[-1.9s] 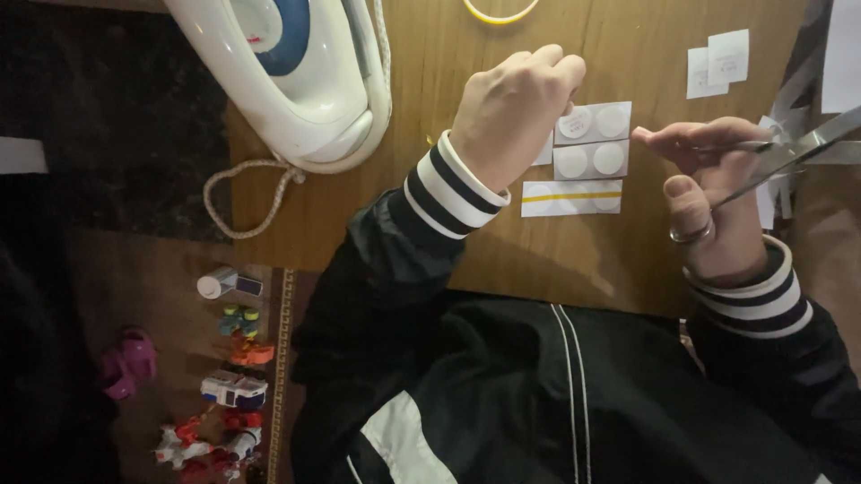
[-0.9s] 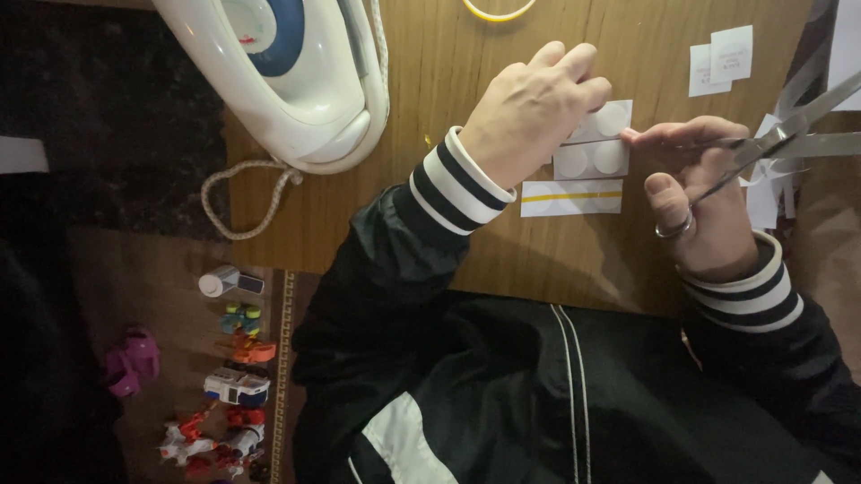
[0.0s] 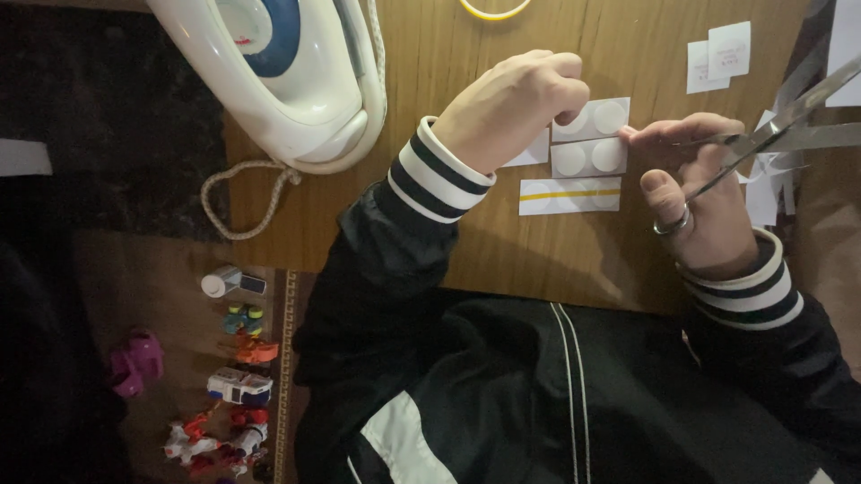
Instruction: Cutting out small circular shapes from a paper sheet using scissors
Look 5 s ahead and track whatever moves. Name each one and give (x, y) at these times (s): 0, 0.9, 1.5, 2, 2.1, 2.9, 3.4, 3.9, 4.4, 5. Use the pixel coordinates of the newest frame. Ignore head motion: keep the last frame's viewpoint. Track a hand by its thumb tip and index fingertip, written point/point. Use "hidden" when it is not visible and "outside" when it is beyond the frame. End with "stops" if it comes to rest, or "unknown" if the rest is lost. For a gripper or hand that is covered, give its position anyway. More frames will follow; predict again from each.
metal scissors: (756, 141) (754, 139) (756, 139) (758, 139) (759, 138) (760, 138) (761, 136) (802, 139) (783, 48) (816, 32)
white paper label with red print: (729, 50) (729, 50) (729, 50) (729, 50) (729, 50) (729, 50) (729, 50) (729, 50) (734, 46) (748, 51)
left hand: (548, 113)/(543, 122) (549, 107)/(556, 115) (544, 112)/(556, 111) (542, 112)/(559, 103) (546, 120)/(556, 103) (551, 124)/(558, 104) (542, 116)/(556, 95) (530, 74)/(549, 87) (534, 75)/(551, 81) (558, 74)/(559, 82)
right hand: (649, 177)/(675, 135) (649, 176)/(674, 135) (653, 172)/(675, 134) (653, 171)/(674, 132) (656, 170)/(676, 132) (657, 170)/(677, 131) (656, 168)/(680, 131) (723, 138)/(768, 102) (711, 69)/(799, 28) (734, 75)/(830, 37)

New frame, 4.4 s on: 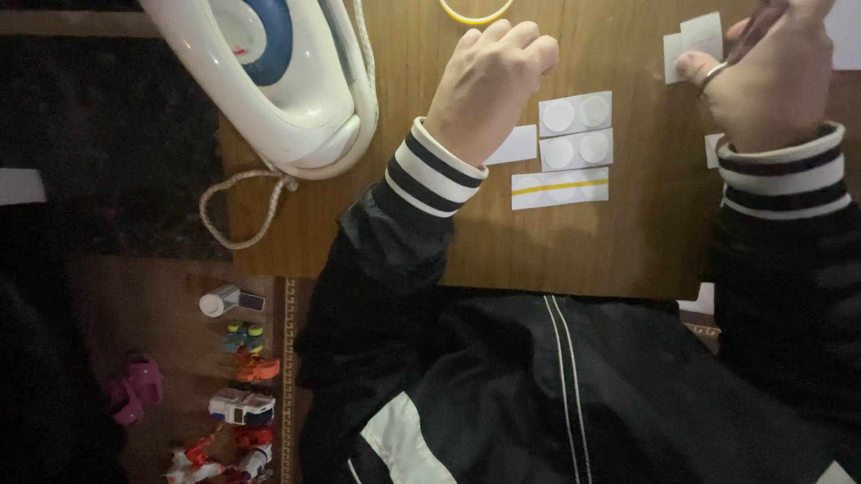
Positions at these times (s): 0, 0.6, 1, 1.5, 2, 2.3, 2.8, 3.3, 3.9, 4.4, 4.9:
metal scissors: (748, 38) (774, 19) outside (741, 179) (698, 186) (696, 187) (693, 184) (691, 186) (687, 188) (680, 193) (680, 192)
white paper label with red print: (702, 38) (715, 42) (736, 118) (718, 134) (713, 143) (710, 142) (703, 142) (694, 144) (686, 148) (677, 154) (678, 155)
left hand: (515, 74)/(531, 79) (538, 72)/(539, 79) (702, 133)/(693, 133) (686, 131)/(672, 150) (682, 142)/(666, 159) (680, 140)/(661, 164) (677, 140)/(658, 159) (672, 139)/(657, 155) (671, 137)/(657, 153) (670, 138)/(653, 150) (690, 138)/(662, 150)
right hand: (683, 61)/(760, 17) (704, 64)/(788, 23) (695, 139)/(808, 103) (669, 239)/(672, 231) (645, 245)/(654, 241) (642, 240)/(654, 239) (644, 237)/(662, 243) (649, 242)/(668, 251) (651, 249)/(674, 258) (651, 253)/(671, 262) (652, 255)/(673, 268)

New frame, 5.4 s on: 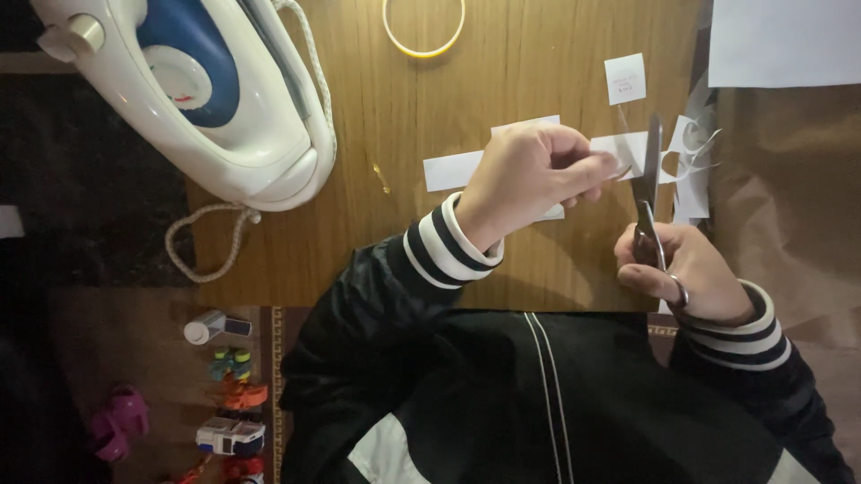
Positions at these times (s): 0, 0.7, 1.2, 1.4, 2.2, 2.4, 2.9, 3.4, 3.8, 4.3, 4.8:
metal scissors: (646, 202) (670, 242) (655, 214) (652, 203) (652, 197) (651, 198) (652, 200) (651, 203) (649, 206) (647, 213) (651, 217)
white paper label with red print: (616, 155) (621, 140) (626, 163) (626, 167) (624, 167) (623, 168) (623, 167) (621, 171) (617, 174) (614, 179) (618, 174)
left hand: (613, 163)/(595, 189) (611, 149)/(587, 170) (627, 173)/(597, 191) (627, 176)/(593, 194) (622, 174)/(586, 197) (615, 173)/(589, 194) (617, 168)/(595, 187) (615, 168)/(594, 184) (614, 167)/(596, 180) (613, 167)/(599, 179) (628, 176)/(606, 170)
right hand: (616, 273)/(634, 273) (648, 310)/(658, 301) (622, 278)/(640, 279) (617, 267)/(634, 269) (619, 261)/(638, 270) (621, 261)/(642, 272) (627, 265)/(642, 274) (629, 270)/(646, 279) (629, 273)/(649, 285) (630, 279)/(652, 292) (627, 281)/(644, 292)

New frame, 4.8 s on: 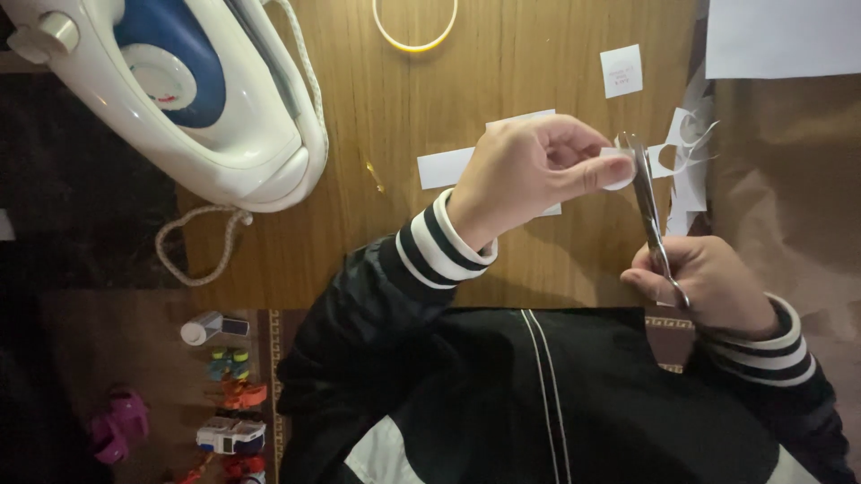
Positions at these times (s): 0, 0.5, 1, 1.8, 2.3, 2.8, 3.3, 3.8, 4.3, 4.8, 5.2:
metal scissors: (648, 211) (649, 225) (643, 208) (650, 211) (653, 214) (653, 214) (654, 215) (654, 216) (651, 220) (653, 225) (660, 232)
white paper label with red print: (616, 169) (616, 159) (621, 170) (625, 175) (627, 177) (625, 178) (622, 180) (620, 181) (617, 181) (616, 185) (616, 190)
left hand: (626, 172)/(604, 166) (621, 173)/(596, 204) (623, 184)/(585, 212) (624, 188)/(592, 211) (622, 186)/(595, 207) (620, 181)/(599, 200) (615, 177)/(595, 195) (615, 175)/(597, 190) (615, 174)/(598, 186) (617, 171)/(600, 183) (617, 179)/(601, 191)
right hand: (625, 276)/(643, 287) (623, 286)/(646, 289) (612, 272)/(628, 274) (622, 275)/(639, 282) (630, 278)/(646, 288) (629, 279)/(646, 289) (633, 281)/(650, 292) (634, 286)/(651, 296) (630, 291)/(653, 305) (635, 300)/(650, 308) (640, 308)/(665, 307)

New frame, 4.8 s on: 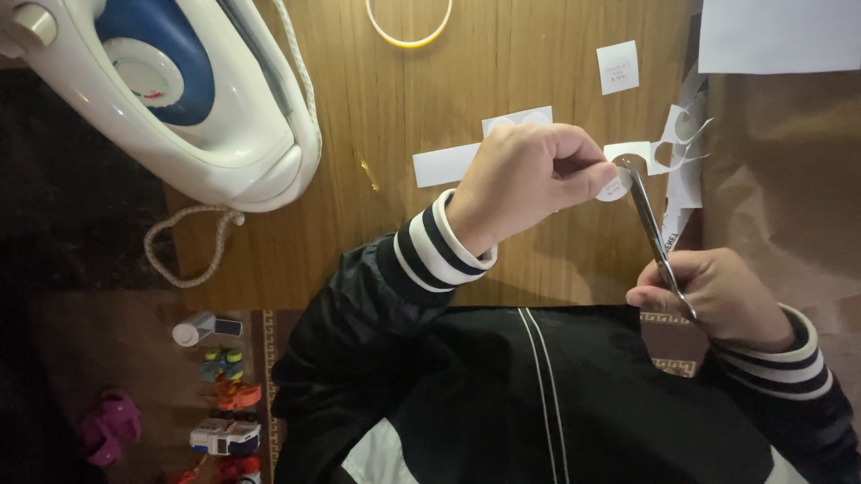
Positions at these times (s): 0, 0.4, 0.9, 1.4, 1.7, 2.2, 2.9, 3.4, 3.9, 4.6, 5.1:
metal scissors: (647, 223) (655, 230) (648, 232) (639, 219) (639, 222) (640, 224) (668, 217) (736, 227) (646, 224) stops
white paper label with red print: (612, 184) (612, 189) (615, 196) (613, 203) (612, 202) (611, 199) (613, 196) (589, 162) (469, 169) (465, 175) (463, 166)
white paper offcut: hidden hidden hidden hidden hidden hidden (634, 143) (681, 122) stops
left hand: (614, 170)/(596, 182) (613, 178)/(597, 190) (613, 181)/(590, 197) (613, 191)/(583, 204) (616, 189)/(587, 202) (615, 186)/(591, 197) (616, 182)/(597, 191) (589, 145)/(574, 156) (465, 153)/(462, 165) (461, 169)/(457, 190) (440, 169)/(441, 153)
right hand: (630, 298)/(645, 306) (635, 306)/(659, 305) (623, 293)/(638, 295) (615, 285)/(632, 289) (619, 284)/(638, 292) (622, 287)/(639, 295) (644, 278)/(656, 290) (739, 297)/(684, 306) (621, 296)/(608, 288) stops

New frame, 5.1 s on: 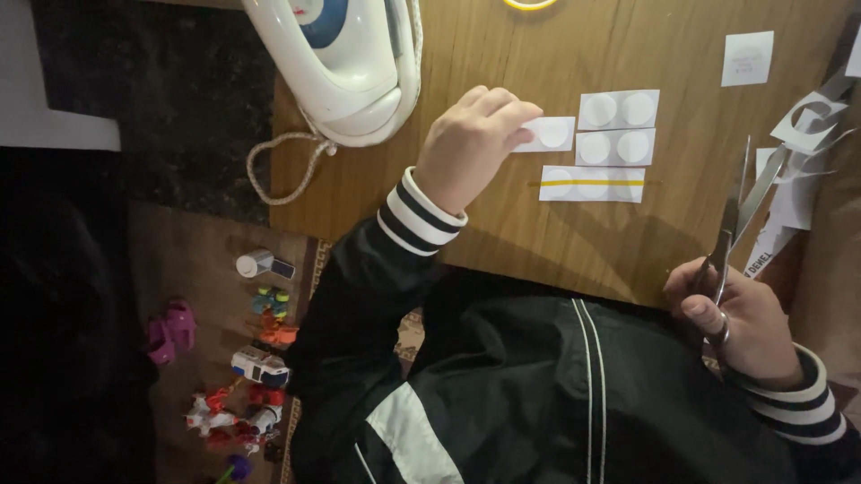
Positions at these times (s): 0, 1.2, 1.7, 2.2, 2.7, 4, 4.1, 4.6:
metal scissors: (728, 234) (728, 232) (725, 231) (723, 230) (724, 231) (738, 254) (758, 252) (763, 246)
left hand: (526, 134)/(531, 115) (528, 132)/(529, 140) (544, 156)/(533, 151) (529, 132)/(536, 145) (531, 133)/(541, 141) (733, 78)/(769, 17) (726, 91)/(769, 3) (690, 79)/(736, 20)
right hand: (685, 298)/(674, 294) (686, 298)/(674, 293) (686, 299)/(673, 291) (687, 299)/(673, 292) (689, 303)/(672, 291) (697, 320)/(682, 312) (714, 322)/(694, 310) (709, 314)/(700, 303)

